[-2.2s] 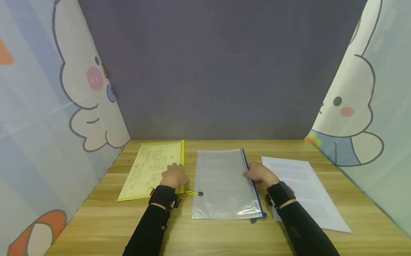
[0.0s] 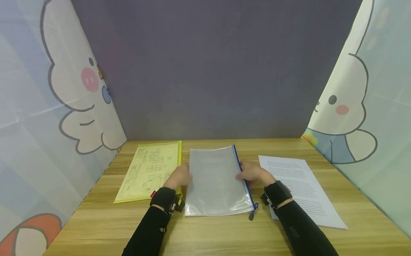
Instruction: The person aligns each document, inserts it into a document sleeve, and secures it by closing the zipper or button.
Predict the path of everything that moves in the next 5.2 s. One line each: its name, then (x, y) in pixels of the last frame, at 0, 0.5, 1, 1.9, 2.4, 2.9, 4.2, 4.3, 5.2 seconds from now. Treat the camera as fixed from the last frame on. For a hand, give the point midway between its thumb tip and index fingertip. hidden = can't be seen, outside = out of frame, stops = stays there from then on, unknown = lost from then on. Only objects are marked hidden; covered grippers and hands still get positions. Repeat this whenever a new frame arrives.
left hand: (187, 173) (200, 179) (225, 192) (225, 194) (225, 194) (225, 194) (242, 204) (242, 205) unknown
right hand: (238, 175) (238, 178) (236, 178) (232, 194) (243, 214) (253, 215) (254, 219) (254, 220) (252, 213)

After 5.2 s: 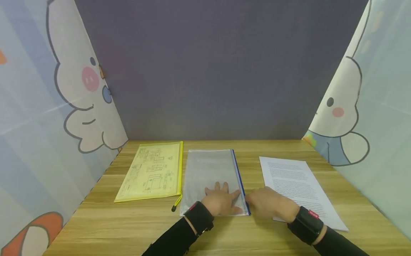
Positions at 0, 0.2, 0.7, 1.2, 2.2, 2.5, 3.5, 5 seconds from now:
right hand: (253, 214) (252, 211) (250, 206) (249, 203) (248, 198) (248, 197) (248, 192) (245, 187)

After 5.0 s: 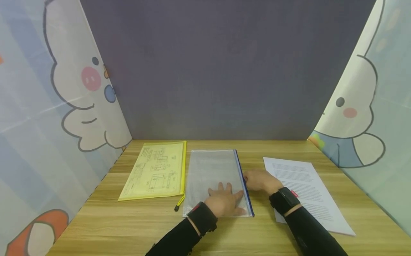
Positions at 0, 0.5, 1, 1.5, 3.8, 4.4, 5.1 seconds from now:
right hand: (248, 188) (246, 186) (246, 185) (245, 181) (242, 172) (243, 169) (242, 167)

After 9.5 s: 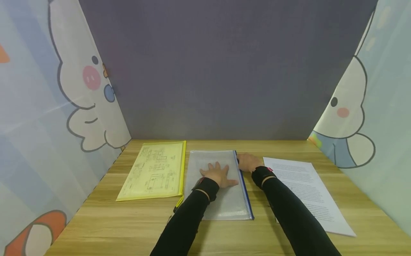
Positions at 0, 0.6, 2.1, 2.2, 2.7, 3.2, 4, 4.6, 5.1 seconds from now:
clear document sleeve with blue zipper: (215, 183) (215, 186) (217, 191) stops
left hand: (234, 176) (234, 179) (236, 185) stops
right hand: (240, 163) (240, 165) (242, 162) (242, 161) (242, 159) (242, 159) (243, 171) (245, 182) (247, 181)

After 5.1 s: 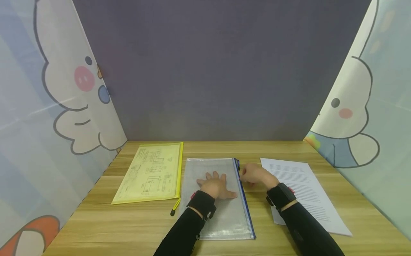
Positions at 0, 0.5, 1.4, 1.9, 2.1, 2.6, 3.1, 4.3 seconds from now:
white printed document: (298, 193) (298, 193) (297, 192) (293, 189) (293, 189) (290, 187) (289, 182) (282, 173)

